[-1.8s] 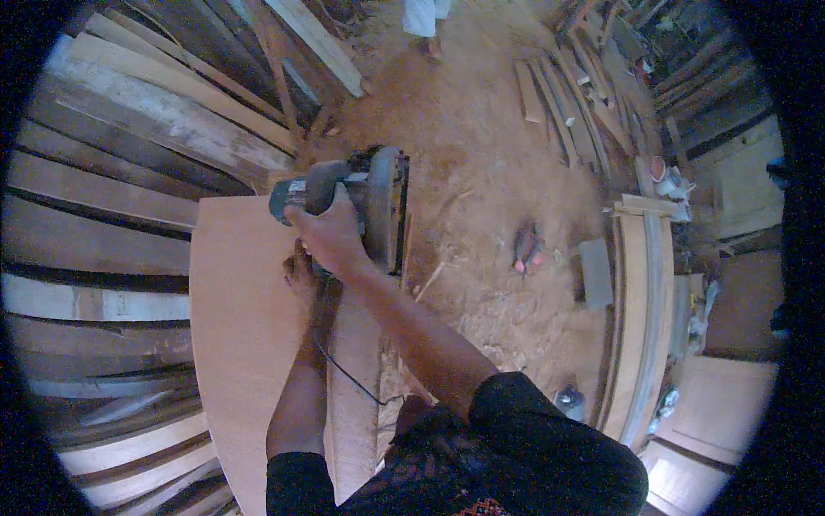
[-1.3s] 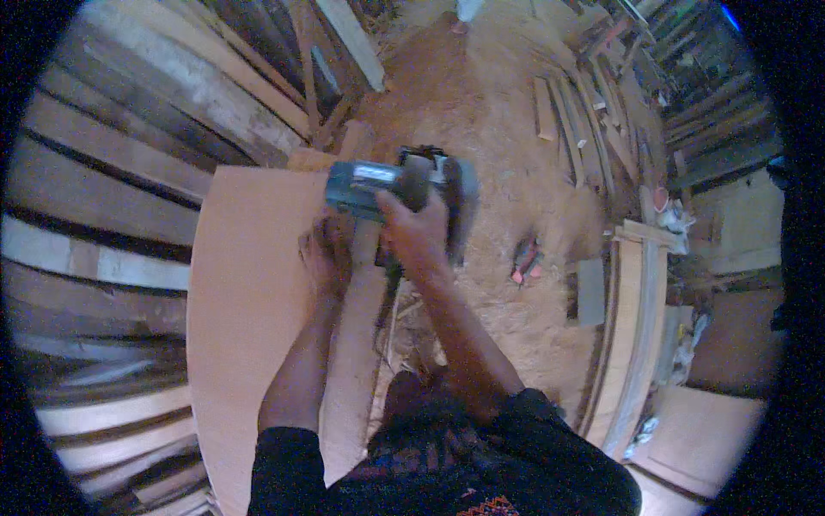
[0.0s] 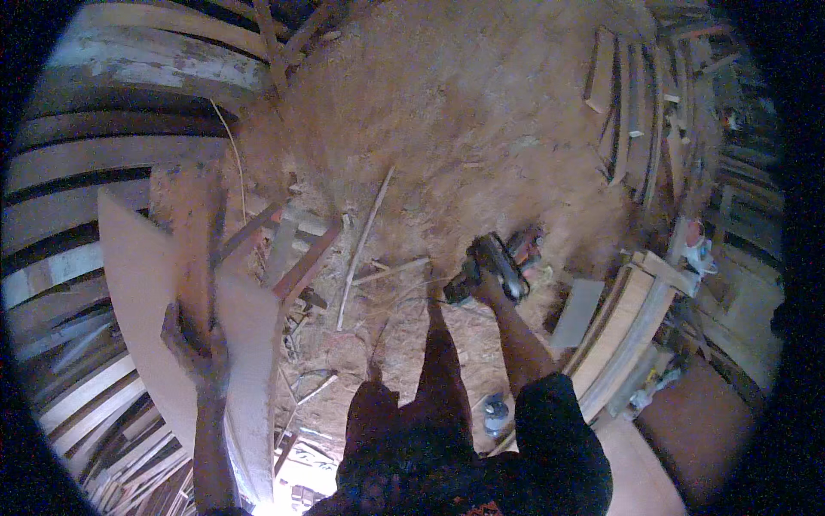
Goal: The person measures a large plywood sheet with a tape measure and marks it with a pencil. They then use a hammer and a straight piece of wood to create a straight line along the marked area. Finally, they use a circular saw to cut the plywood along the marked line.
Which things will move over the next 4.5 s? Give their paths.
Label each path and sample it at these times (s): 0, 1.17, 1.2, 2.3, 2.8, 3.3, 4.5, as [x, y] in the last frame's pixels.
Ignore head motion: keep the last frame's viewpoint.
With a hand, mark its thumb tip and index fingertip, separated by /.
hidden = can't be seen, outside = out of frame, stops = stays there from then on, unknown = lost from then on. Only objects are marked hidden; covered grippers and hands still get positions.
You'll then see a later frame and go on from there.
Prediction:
circular saw: [490, 268] [460, 198] [460, 197] [458, 206] stops
long straight wooden plank: [196, 290] hidden hidden hidden [184, 239] [244, 481] [244, 481]
thin plywood offcut strips: [370, 230] [370, 230] [370, 230] [374, 267] [409, 283] [455, 226] [320, 435]
left hand: [216, 326]/[170, 306] [206, 370]/[168, 356] [206, 369]/[167, 356] [200, 351]/[163, 336] [207, 303]/[173, 282] [378, 414]/[360, 405] [478, 429]/[481, 421]
right hand: [465, 285]/[466, 265] [462, 234]/[464, 222] [454, 232]/[455, 219] [419, 278]/[420, 271] [447, 319]/[454, 300] [461, 261]/[480, 249] [329, 422]/[334, 415]

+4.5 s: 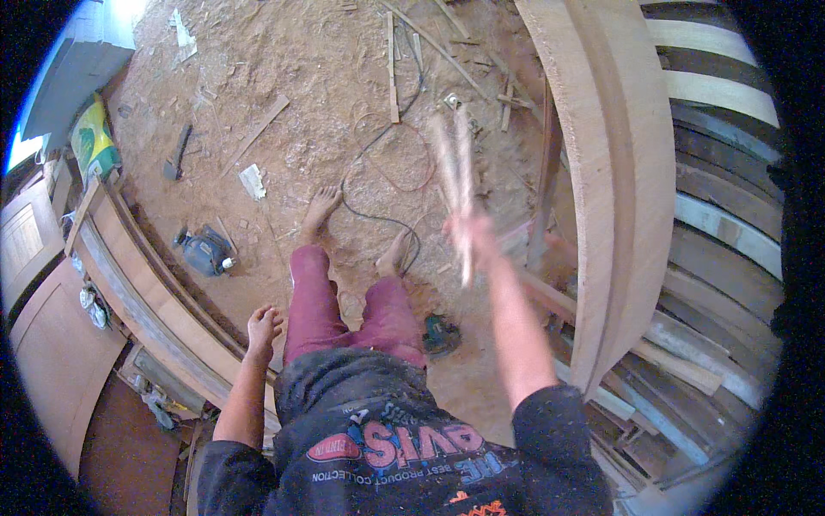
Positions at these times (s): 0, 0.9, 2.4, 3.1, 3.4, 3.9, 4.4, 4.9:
left hand: [273, 307]/[273, 303] [335, 311]/[334, 307] [318, 253]/[320, 247] [332, 263]/[334, 260] [319, 240]/[321, 235] [316, 245]/[319, 241] [315, 246]/[318, 243] [295, 259]/[299, 254]
right hand: [459, 215]/[452, 217] [595, 216]/[588, 234] [600, 214]/[595, 233] [598, 216]/[594, 237] [598, 216]/[594, 238] [598, 212]/[594, 231] [596, 210]/[592, 228] [593, 203]/[588, 220]

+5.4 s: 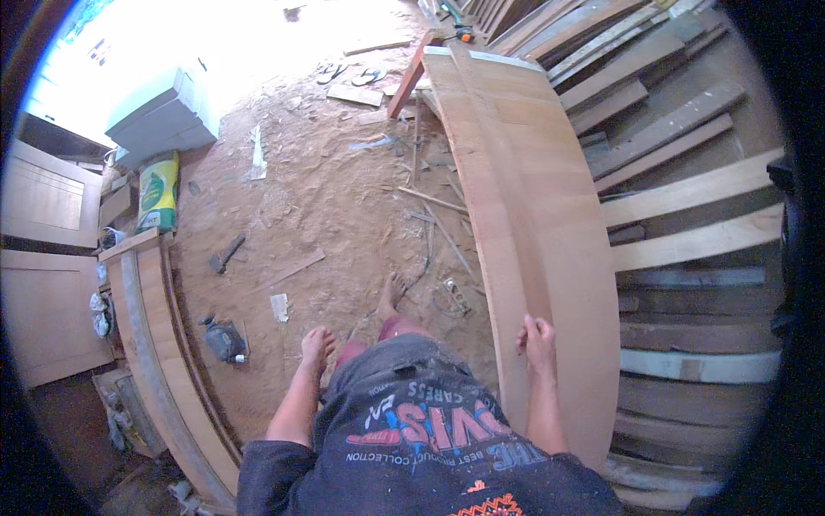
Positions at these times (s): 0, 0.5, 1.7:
left hand: [323, 328]/[325, 328] [311, 311]/[313, 314] [318, 246]/[322, 251]
right hand: [526, 317]/[524, 329] [481, 218]/[482, 234] [493, 234]/[495, 254]

